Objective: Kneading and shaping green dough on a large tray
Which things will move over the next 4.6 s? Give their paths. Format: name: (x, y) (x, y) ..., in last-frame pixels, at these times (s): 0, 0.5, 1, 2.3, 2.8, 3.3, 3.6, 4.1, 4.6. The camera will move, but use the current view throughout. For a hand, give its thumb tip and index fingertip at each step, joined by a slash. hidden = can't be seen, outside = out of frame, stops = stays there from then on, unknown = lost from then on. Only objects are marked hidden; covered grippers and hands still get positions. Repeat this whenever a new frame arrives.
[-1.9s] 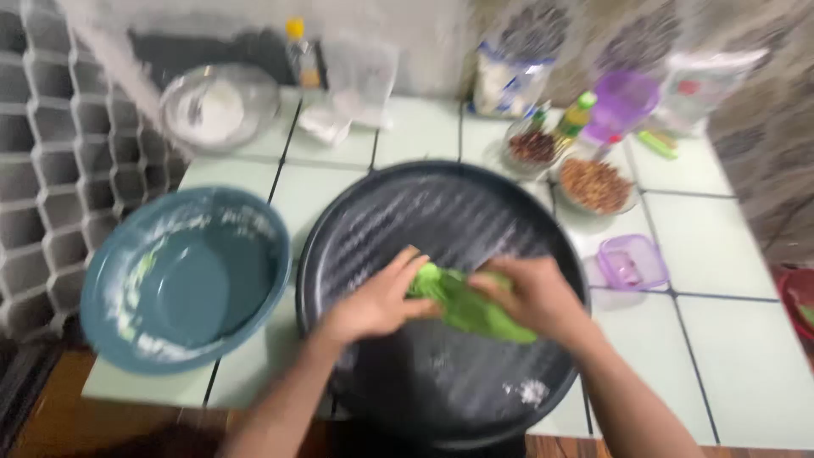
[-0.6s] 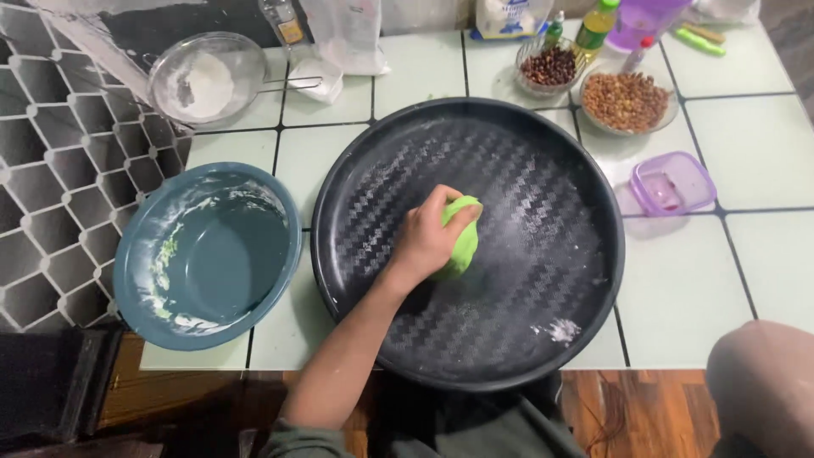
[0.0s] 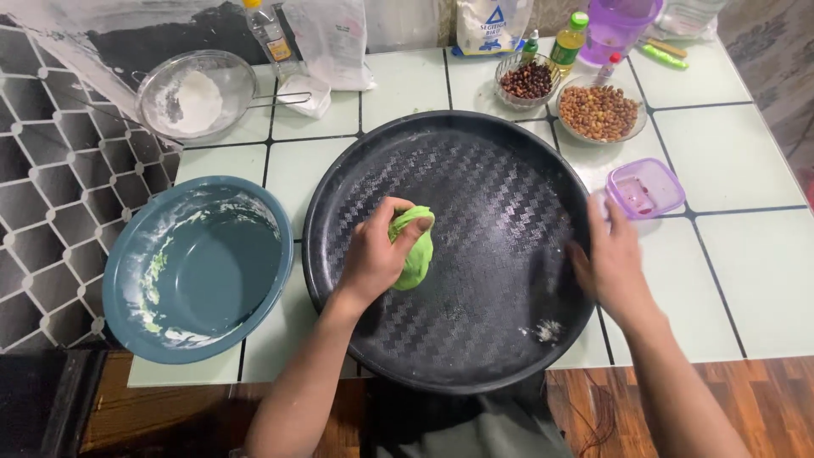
large lump of green dough: (412, 249) (436, 262) (470, 248) (495, 285) (475, 266) (467, 289) (455, 286) (457, 286) (431, 271)
left hand: (427, 223)/(412, 214) (455, 235)/(443, 226) (459, 236)/(453, 207) (486, 251)/(466, 252) (449, 232)/(437, 238) (408, 250)/(406, 262) (413, 259)/(407, 233) (436, 331)/(443, 294) (516, 291)/(510, 227)
right hand: (572, 247)/(589, 197) (593, 249)/(600, 207) (489, 242)/(491, 206) (504, 231)/(501, 170) (505, 254)/(516, 245) (504, 262)/(502, 260) (519, 271)/(501, 220) (513, 319)/(497, 282) (511, 256)/(500, 239)

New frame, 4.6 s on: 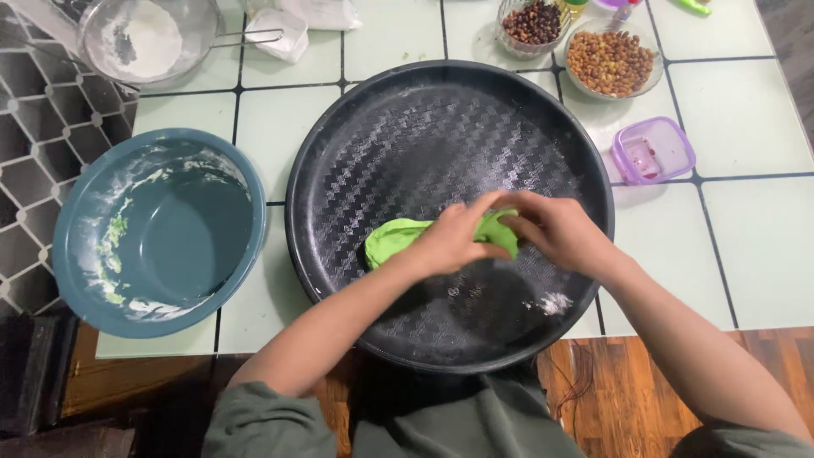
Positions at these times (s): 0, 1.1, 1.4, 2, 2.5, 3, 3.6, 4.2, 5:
large lump of green dough: (420, 239) (405, 241) (408, 249) (409, 242) (401, 241) (439, 272) stops
small piece of green dough: hidden hidden hidden hidden (494, 248) (568, 214) (418, 198) (443, 193) (480, 185)
left hand: (510, 261)/(507, 191) (477, 269)/(456, 265) (472, 234)/(477, 238) (480, 242)/(465, 254) (475, 255)/(460, 261) (482, 296)/(481, 232) (414, 154)/(433, 138) (461, 166)/(536, 147) (464, 185)/(481, 148)
right hand: (508, 224)/(496, 205) (478, 244)/(480, 229) (471, 267)/(452, 218) (478, 261)/(457, 215) (482, 258)/(487, 254) (573, 226)/(541, 208) (486, 255)/(501, 137) (460, 195)/(468, 97) (491, 186)/(487, 165)

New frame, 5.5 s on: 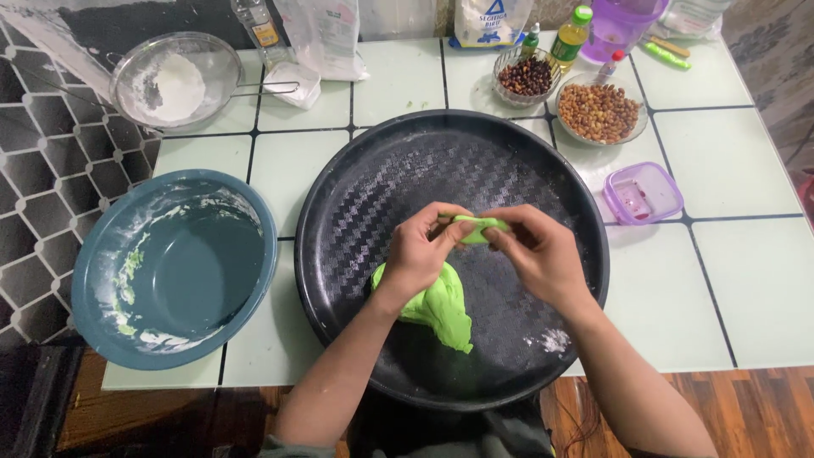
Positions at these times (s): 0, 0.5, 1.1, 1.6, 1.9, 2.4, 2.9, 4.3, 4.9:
small piece of green dough: (477, 229) (463, 218) (448, 259) (467, 317) (464, 302) (459, 261) (471, 233) (454, 218) (454, 236)
left hand: (473, 224)/(470, 216) (464, 218)/(465, 210) (461, 265)/(451, 257) (473, 320)/(465, 296) (455, 297)/(452, 289) (461, 260)/(452, 249) (470, 244)/(460, 224) (432, 201)/(445, 222) (458, 232)/(448, 215)
right hand: (486, 231)/(485, 214) (479, 213)/(477, 195) (467, 263)/(463, 231) (479, 312)/(473, 302) (472, 310)/(468, 280) (471, 274)/(465, 234) (487, 226)/(475, 215) (474, 222)/(465, 202) (465, 223)/(457, 209)

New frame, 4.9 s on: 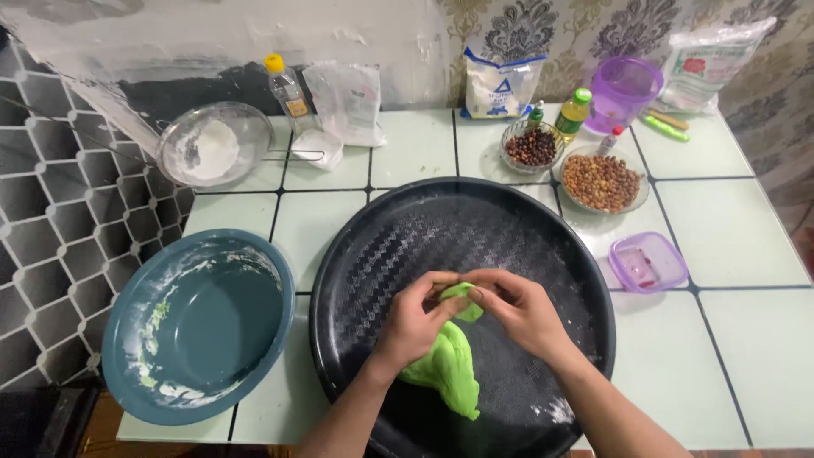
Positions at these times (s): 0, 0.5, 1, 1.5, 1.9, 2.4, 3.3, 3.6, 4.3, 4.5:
small piece of green dough: (462, 302) (458, 303) (461, 314) (462, 311) (454, 312) (474, 278) (429, 297) (446, 296) (457, 281) (465, 279)
left hand: (466, 299)/(456, 280) (459, 304)/(454, 302) (461, 315)/(458, 308) (463, 317)/(461, 303) (455, 307)/(454, 294) (453, 300)/(457, 267) (388, 237)/(448, 209) (392, 240)/(453, 207) (451, 278)/(451, 275) (443, 274)/(454, 260)

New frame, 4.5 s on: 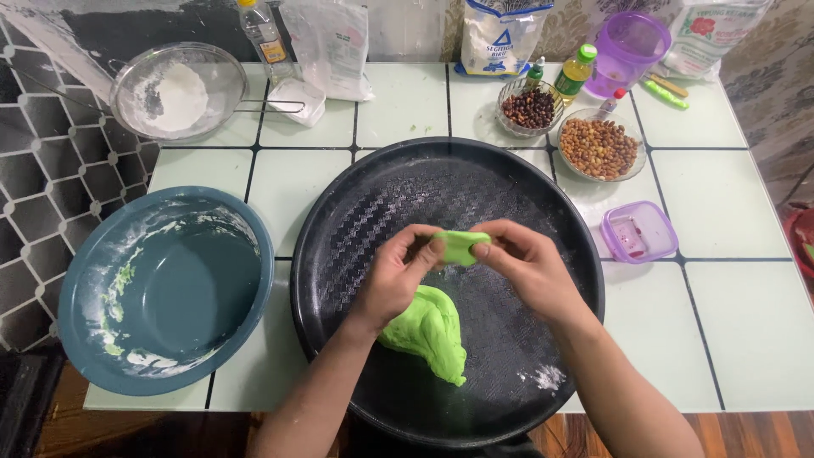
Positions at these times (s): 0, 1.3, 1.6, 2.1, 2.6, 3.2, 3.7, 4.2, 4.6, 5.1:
small piece of green dough: (460, 247) (434, 261) (430, 256) (413, 251) (402, 260) (423, 260) (409, 246) (422, 273) (447, 242) (454, 232)
left hand: (437, 241)/(449, 226) (439, 233)/(463, 210) (415, 213)/(462, 204) (374, 208)/(437, 190) (357, 216)/(424, 189) (377, 200)/(428, 180) (353, 202)/(415, 169) (367, 204)/(428, 172) (453, 249)/(445, 233) (435, 249)/(438, 237)
right hand: (475, 246)/(466, 229) (637, 250)/(615, 230) (641, 241)/(624, 220) (451, 298)/(415, 274) (436, 283)/(409, 251) (432, 260)/(423, 245) (413, 302)/(392, 268) (421, 283)/(421, 263) (459, 247)/(447, 225) (482, 212)/(473, 198)

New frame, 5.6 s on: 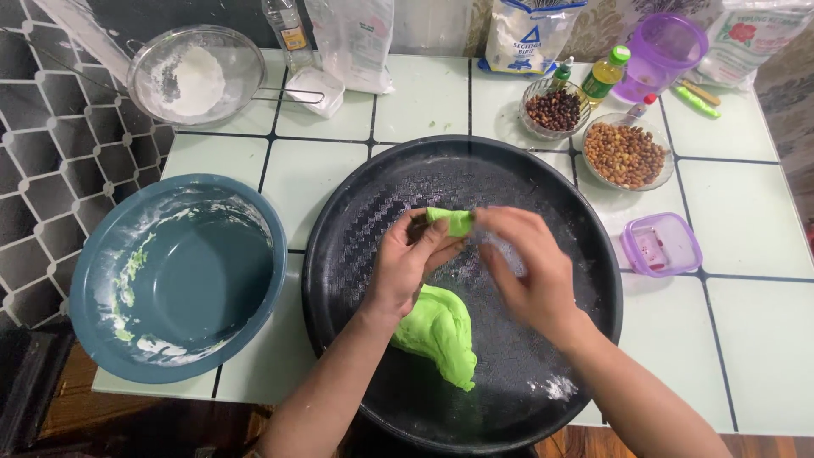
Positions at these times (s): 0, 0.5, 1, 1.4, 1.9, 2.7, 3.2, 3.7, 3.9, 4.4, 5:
small piece of green dough: (450, 221) (478, 226) (423, 259) (417, 265) (436, 257) (429, 266) (469, 246) (466, 247) (462, 250) (462, 248) (467, 252)
left hand: (444, 223)/(450, 215) (447, 235)/(454, 220) (366, 206)/(431, 177) (363, 210)/(424, 175) (383, 206)/(443, 182) (388, 200)/(446, 173) (467, 246)/(462, 243) (451, 242)/(459, 244) (454, 239)/(455, 236) (464, 250)/(454, 237) (458, 253)/(461, 241)
right hand: (477, 247)/(473, 212) (504, 220)/(500, 209) (421, 325)/(409, 276) (418, 347)/(409, 281) (464, 290)/(441, 270) (445, 283)/(428, 269) (462, 263)/(463, 226) (472, 257)/(469, 234) (465, 271)/(463, 236) (473, 257)/(463, 236) (484, 250)/(475, 232)

